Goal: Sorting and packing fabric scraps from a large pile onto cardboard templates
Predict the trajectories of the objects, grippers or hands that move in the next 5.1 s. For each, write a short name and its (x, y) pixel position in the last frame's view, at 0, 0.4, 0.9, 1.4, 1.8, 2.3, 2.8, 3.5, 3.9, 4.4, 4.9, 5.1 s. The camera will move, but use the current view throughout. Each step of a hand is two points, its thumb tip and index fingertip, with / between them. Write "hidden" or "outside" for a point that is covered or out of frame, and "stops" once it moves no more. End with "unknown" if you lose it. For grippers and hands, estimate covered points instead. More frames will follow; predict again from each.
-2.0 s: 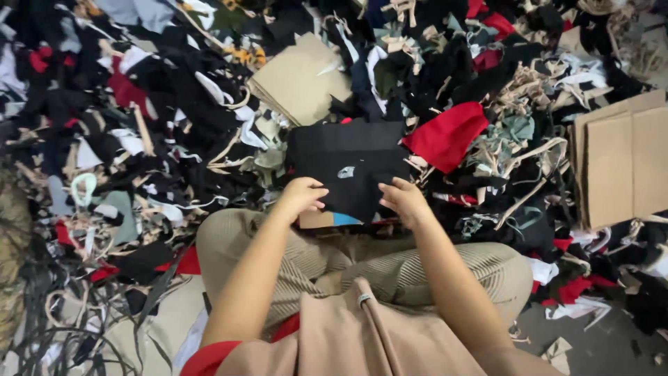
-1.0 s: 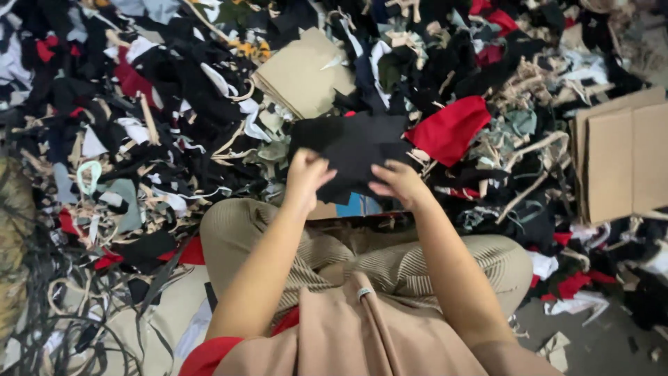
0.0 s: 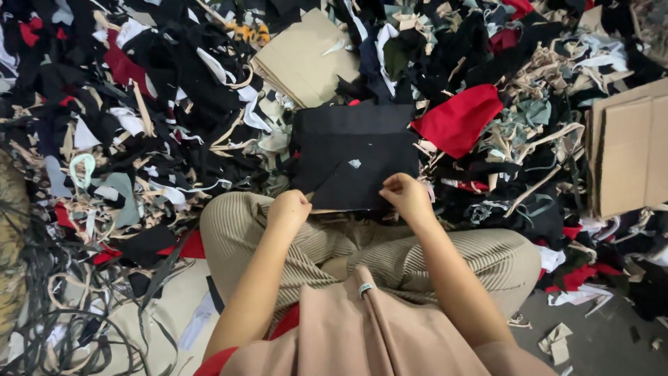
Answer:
small black fabric scrap: hidden hidden hidden hidden (511, 70) (497, 52) (472, 132) hidden hidden hidden hidden hidden
long black fabric piece: hidden hidden hidden hidden hidden (539, 36) (539, 36) (537, 41) (537, 63) (551, 104) (504, 80) (476, 75)
left hand: (309, 208)/(307, 207) (303, 208)/(301, 210) (352, 186)/(350, 163) (372, 176)/(363, 149) (433, 114)/(432, 110) (477, 69)/(470, 67) (469, 142)/(464, 124) (464, 138)/(465, 117) (458, 114)/(466, 108) (517, 89)/(528, 41) (499, 68)/(514, 60) (499, 62)/(511, 43)
right hand: (382, 195)/(384, 186) (378, 196)/(380, 186) (375, 182)/(377, 161) (378, 171)/(385, 147) (489, 86)/(501, 91) (530, 54)/(518, 62) (491, 117)/(493, 116) (503, 80)/(525, 78) (605, 36)/(600, 44) (563, 62)/(554, 73) (569, 37)/(565, 32) (568, 33)/(506, 46)

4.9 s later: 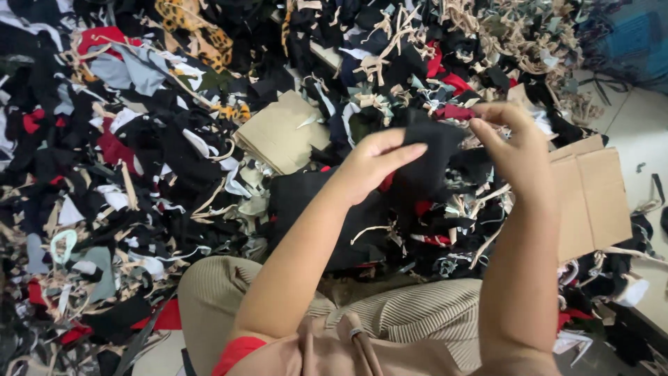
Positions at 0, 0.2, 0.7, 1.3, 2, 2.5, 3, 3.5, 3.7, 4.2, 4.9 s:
long black fabric piece: (428, 157) (408, 152) (361, 137) (351, 198) (356, 219) (365, 213) (352, 202) (372, 211) (376, 221) (379, 208) (333, 211)
left hand: (421, 149)/(435, 141) (418, 146)/(427, 131) (356, 187)/(346, 178) (355, 179)/(353, 169) (363, 202)/(367, 197) (364, 195)/(364, 186) (352, 192)/(351, 159) (376, 198)/(383, 189) (377, 209)/(387, 201) (383, 185)/(386, 179) (290, 241)/(290, 238)
right hand: (479, 120)/(476, 116) (471, 121)/(433, 127) (374, 180)/(385, 142) (361, 181)/(364, 171) (380, 215)/(392, 194) (386, 207)/(405, 195) (380, 187)/(384, 161) (375, 218)/(374, 203) (382, 210)/(384, 187) (402, 189)/(390, 195) (385, 173)/(384, 180)

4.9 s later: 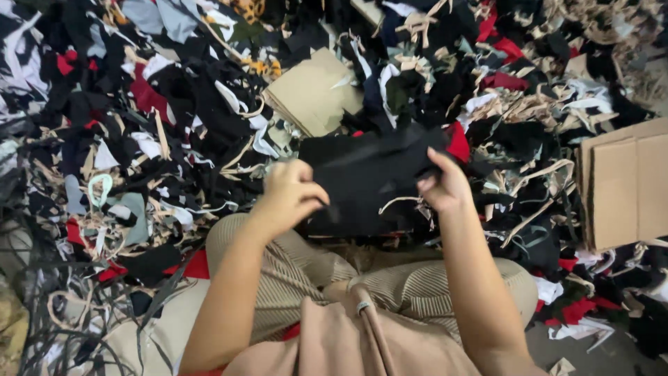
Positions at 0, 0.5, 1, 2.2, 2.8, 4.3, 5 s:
long black fabric piece: (367, 180) (364, 206) (364, 204) (369, 202) (371, 206) (372, 205) (362, 197)
left hand: (322, 206)/(322, 203) (315, 205)/(315, 190) (306, 207)/(308, 184) (376, 217)/(379, 204) (375, 224)/(381, 205) (380, 193)/(384, 191) (359, 210)/(348, 178)
right hand: (425, 144)/(422, 152) (414, 203)/(418, 198) (423, 209)/(430, 198) (435, 195)/(438, 187) (412, 205)/(418, 201) (404, 203)/(396, 192) (389, 184)/(391, 170)

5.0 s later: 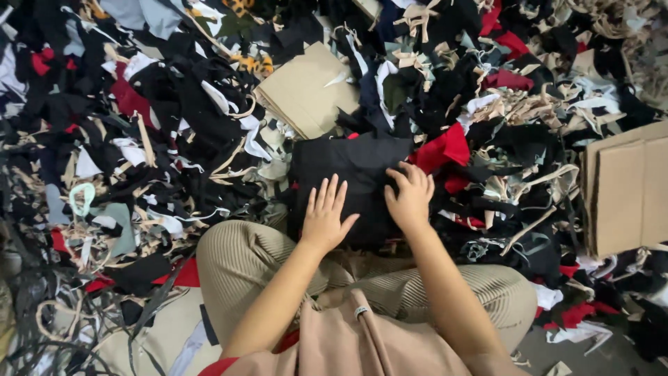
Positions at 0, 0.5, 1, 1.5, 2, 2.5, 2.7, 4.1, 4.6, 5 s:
bunch of grey, white and beige scraps: hidden hidden hidden hidden (487, 175) (487, 175) (476, 178) (408, 143) (339, 174) (350, 160)
left hand: (357, 216)/(345, 183) (361, 220)/(345, 184) (357, 220)/(347, 187) (345, 185)/(335, 160) (344, 186)/(333, 162) (476, 192)/(484, 170) (463, 190)/(463, 162) (410, 165)/(421, 110) (343, 179)/(336, 155) (323, 155)/(317, 156)
right hand: (388, 188)/(390, 173) (425, 199)/(411, 200) (358, 214)/(375, 184) (350, 182)/(355, 158) (351, 183)/(356, 160) (514, 178)/(506, 174) (476, 191)/(496, 168) (425, 152)/(425, 125) (347, 168)/(350, 145) (351, 149)/(355, 138)

